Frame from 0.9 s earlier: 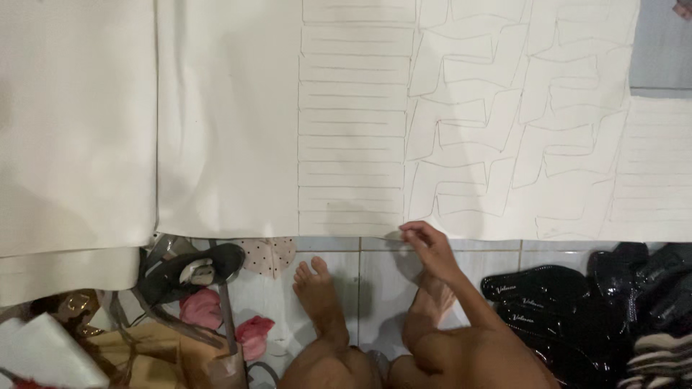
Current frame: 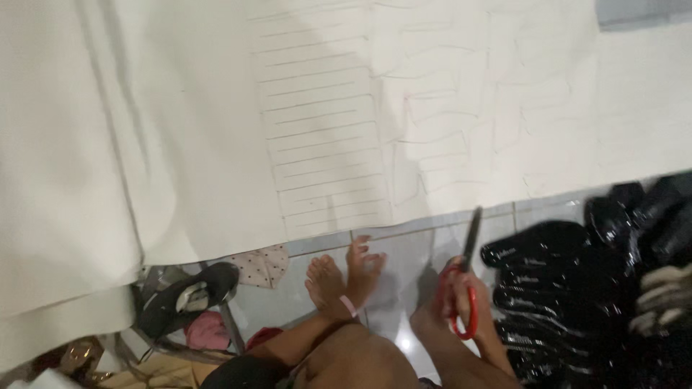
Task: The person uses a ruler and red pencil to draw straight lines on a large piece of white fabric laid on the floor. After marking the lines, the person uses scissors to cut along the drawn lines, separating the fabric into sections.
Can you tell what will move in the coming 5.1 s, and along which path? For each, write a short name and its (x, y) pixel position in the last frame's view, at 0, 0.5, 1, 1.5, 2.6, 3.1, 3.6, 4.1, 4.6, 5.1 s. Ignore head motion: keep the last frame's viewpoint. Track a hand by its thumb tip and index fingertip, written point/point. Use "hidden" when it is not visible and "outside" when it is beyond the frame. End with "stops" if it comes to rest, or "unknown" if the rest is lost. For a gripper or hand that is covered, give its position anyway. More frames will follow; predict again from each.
red-handled scissors: (466, 266) (409, 275) (401, 262) (401, 253) (400, 224) (395, 215) (394, 213) (390, 205) (388, 189) (387, 170)
large white fabric sheet with drawn patterns: (351, 108) (351, 108) (356, 138) stops
left hand: (388, 256)/(373, 235) (384, 231)/(377, 220) (387, 225)/(382, 218) (388, 229)/(383, 221) (389, 237)/(385, 227) (387, 238)/(383, 229) (386, 240)/(382, 231) (384, 242)/(381, 232) (384, 245)/(381, 235) (383, 248)/(381, 237)
right hand: (454, 272)/(447, 289) (410, 277)/(405, 290) (399, 263)/(398, 279) (396, 253)/(399, 265) (398, 227)/(398, 245) (394, 215)/(396, 238) (391, 212)/(395, 232) (386, 202)/(388, 229) (384, 189)/(388, 217) (383, 168)/(392, 198)

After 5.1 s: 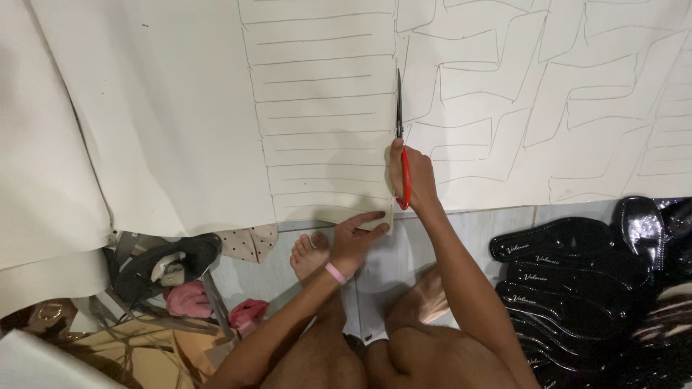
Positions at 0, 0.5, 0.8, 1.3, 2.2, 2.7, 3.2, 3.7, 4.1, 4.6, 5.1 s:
red-handled scissors: (400, 139) (401, 112) (399, 100) (399, 80) outside (436, 51) outside outside outside outside outside
large white fabric sheet with drawn patterns: (368, 103) (367, 98) (365, 99) (363, 95) (368, 61) (367, 41) (361, 20) (343, 11) (345, 27) (344, 36) (345, 36)
left hand: (386, 228)/(384, 214) (384, 229)/(382, 216) (383, 229)/(382, 217) (382, 230)/(380, 218) (380, 232)/(378, 220) (325, 210)/(311, 193) (379, 99)/(387, 60) (341, 145)/(339, 127) (346, 156)/(342, 135) (348, 164)/(344, 140) (351, 163)/(348, 143)
right hand: (396, 138)/(402, 173) (397, 112)/(400, 152) (395, 99)/(400, 141) (394, 77)/(396, 125) outside/(406, 55) (448, 19)/(433, 88) outside/(522, 36) outside outside outside outside

